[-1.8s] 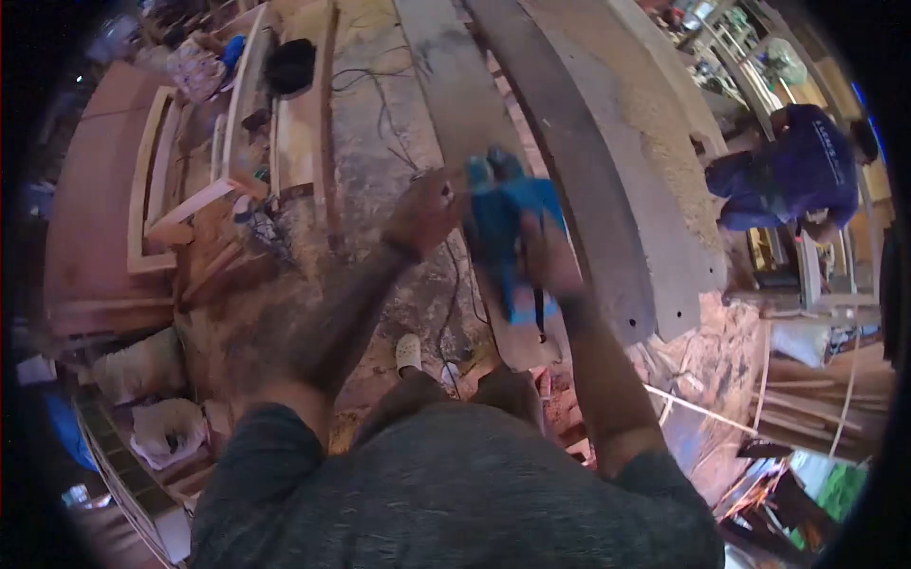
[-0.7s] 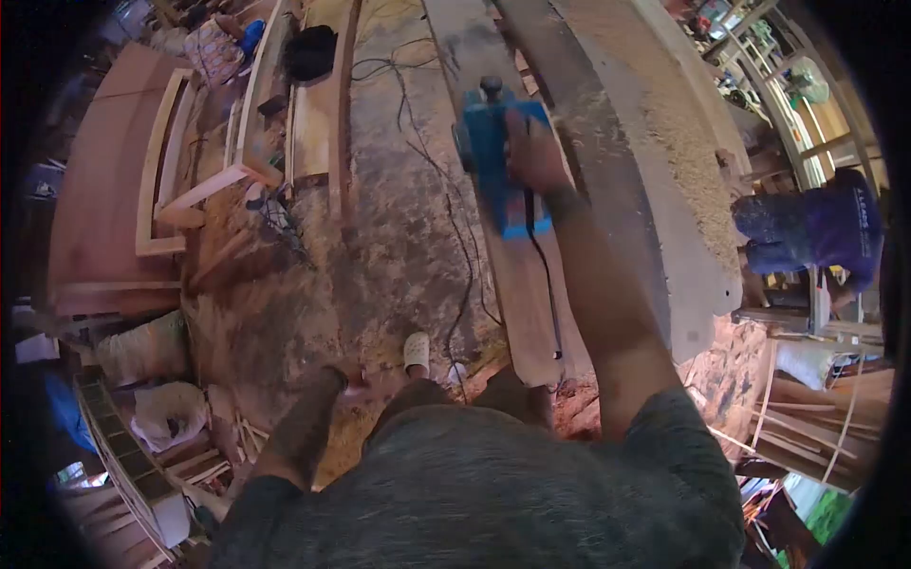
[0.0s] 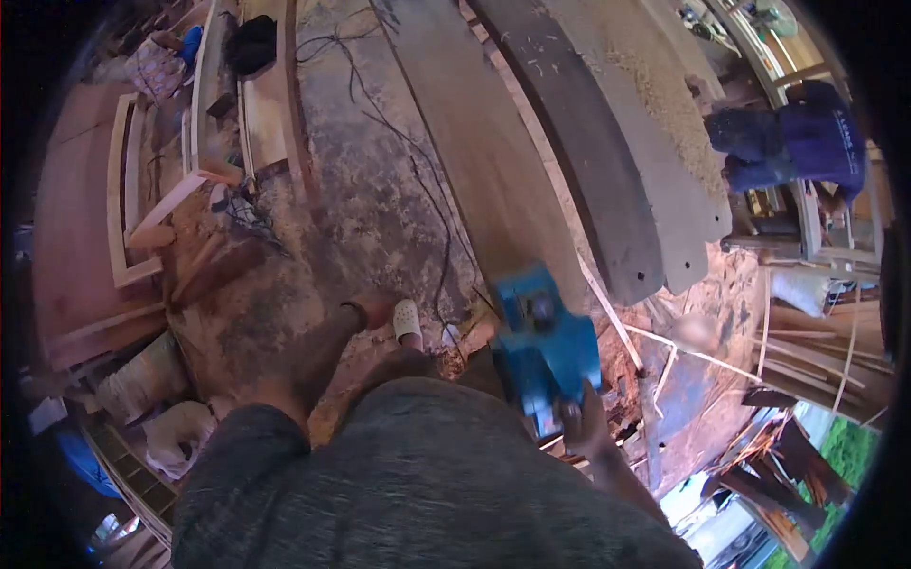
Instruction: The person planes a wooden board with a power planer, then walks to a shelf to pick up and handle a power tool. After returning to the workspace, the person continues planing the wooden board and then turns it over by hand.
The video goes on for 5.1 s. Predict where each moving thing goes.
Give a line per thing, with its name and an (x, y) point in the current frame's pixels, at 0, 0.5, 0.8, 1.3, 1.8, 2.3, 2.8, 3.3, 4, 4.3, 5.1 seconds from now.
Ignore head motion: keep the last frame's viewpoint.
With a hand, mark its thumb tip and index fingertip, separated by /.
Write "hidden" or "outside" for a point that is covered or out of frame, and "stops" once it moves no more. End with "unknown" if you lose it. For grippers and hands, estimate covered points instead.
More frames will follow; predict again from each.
blue electric hand planer: (545, 353) (503, 248) (444, 124) (398, 19) (518, 258) (501, 208) (407, 42) (519, 215) (528, 199) (466, 94) (593, 334)
left hand: (391, 319)/(396, 312) (380, 321)/(376, 321) (362, 334)/(362, 332) (358, 384)/(358, 384) (375, 340)/(372, 336) (398, 326)/(394, 327) (372, 359)/(368, 360) (404, 252)/(421, 258) (420, 290)/(415, 302) (375, 332)/(374, 341) (459, 208)/(480, 216)
right hand: (563, 398)/(570, 364) (519, 273)/(523, 258) (447, 108)/(454, 118) outside/(400, 3) (539, 293)/(548, 274) (517, 226)/(521, 216) (393, 10)/(414, 19) (538, 232)/(540, 218) (544, 208)/(546, 204) (464, 60)/(472, 76) (613, 372)/(613, 352)

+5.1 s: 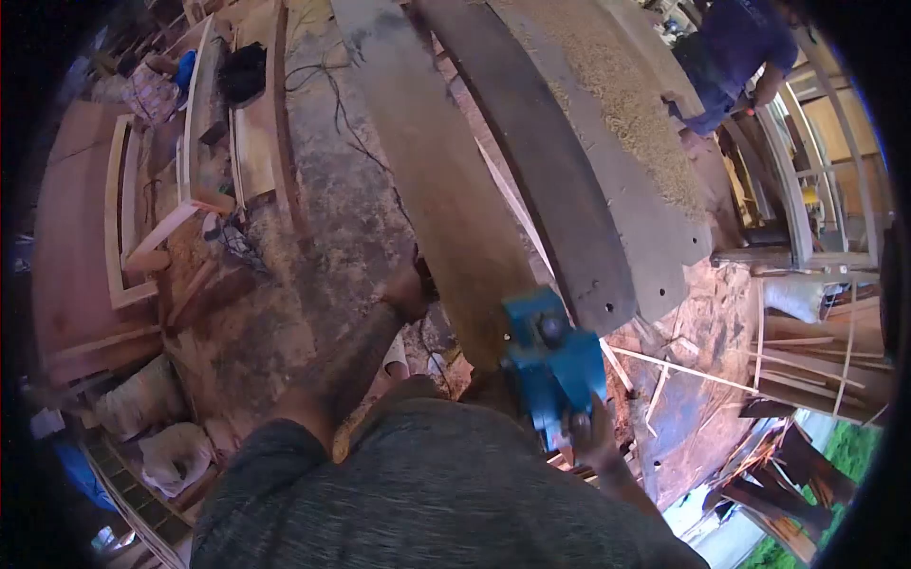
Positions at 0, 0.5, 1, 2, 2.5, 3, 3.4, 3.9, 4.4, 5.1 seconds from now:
blue electric hand planer: (554, 370) (496, 210) (420, 70) (496, 258) (404, 82) (508, 253) (532, 277) (423, 66) (436, 106) (490, 300)
left hand: (421, 249)/(443, 255) (394, 273)/(412, 281) (342, 314)/(345, 313) (467, 226)/(469, 186) (373, 379)/(364, 363) (389, 242)/(400, 245) (409, 190)/(402, 188) (411, 198)/(414, 194) (415, 194)/(412, 195) (363, 338)/(366, 328)
right hand: (573, 407)/(576, 387) (506, 225)/(519, 211) (412, 30)/(423, 50) (515, 283)/(518, 278) (393, 44)/(411, 58) (532, 283)/(533, 267) (551, 315)/(553, 301) (419, 25)/(431, 49) (439, 94)/(442, 88) (508, 338)/(513, 317)

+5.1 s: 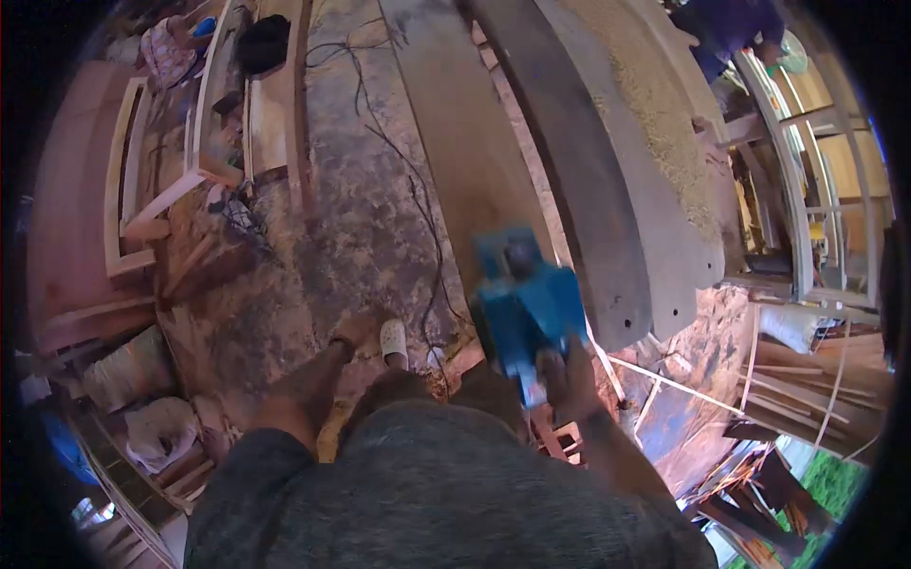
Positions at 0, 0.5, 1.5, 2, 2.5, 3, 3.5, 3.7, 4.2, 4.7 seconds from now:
blue electric hand planer: (528, 310) (438, 53) (509, 308) (445, 74) (560, 323) (600, 404) (661, 233) (654, 229) (679, 225) (679, 225)
left hand: (373, 330)/(376, 320) (357, 374)/(364, 366) (378, 341)/(384, 335) (343, 378)/(348, 367) (326, 319)/(324, 310) (529, 237)/(519, 185) (541, 246)/(533, 187) (541, 245)/(534, 186) (538, 245)/(530, 187) (525, 348)/(547, 296)
right hand: (545, 351)/(547, 328) (413, 40)/(424, 46) (512, 351)/(520, 330) (411, 41)/(425, 60) (550, 373)/(561, 355) (644, 468)/(642, 466) (733, 255)/(727, 255) (729, 243)/(721, 245) (674, 346)/(691, 346) (459, 406)/(466, 403)

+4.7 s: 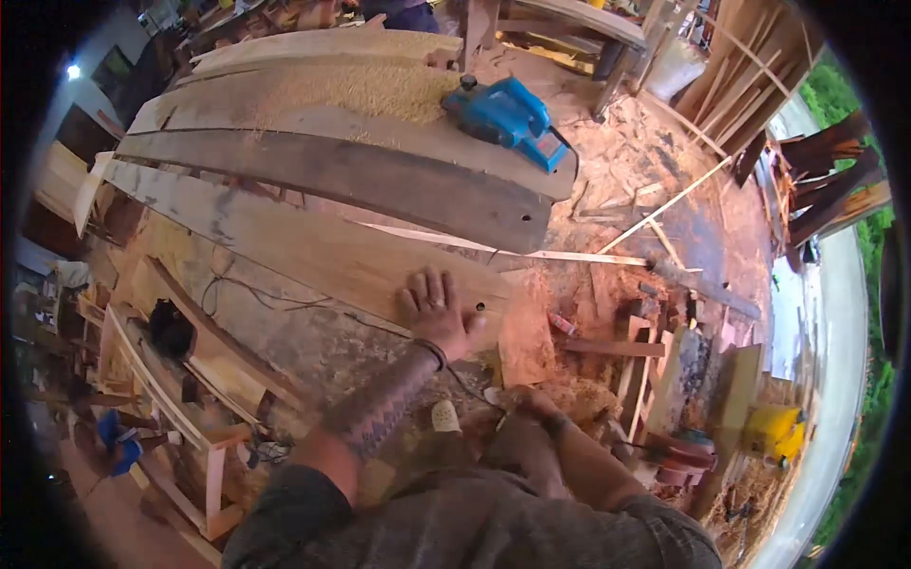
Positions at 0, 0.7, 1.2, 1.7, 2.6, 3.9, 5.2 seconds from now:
left hand: (476, 316)/(444, 272) (426, 294)/(397, 246) (429, 283)/(410, 253) (446, 279)/(415, 247) (436, 279)/(409, 248) (408, 279)/(388, 248) (421, 269)/(373, 241)
right hand: (508, 402)/(514, 395) (429, 431)/(421, 424) (453, 419)/(435, 411) (460, 412)/(443, 404) (462, 409)/(443, 398) (473, 397)/(454, 386) (490, 306)/(492, 278)

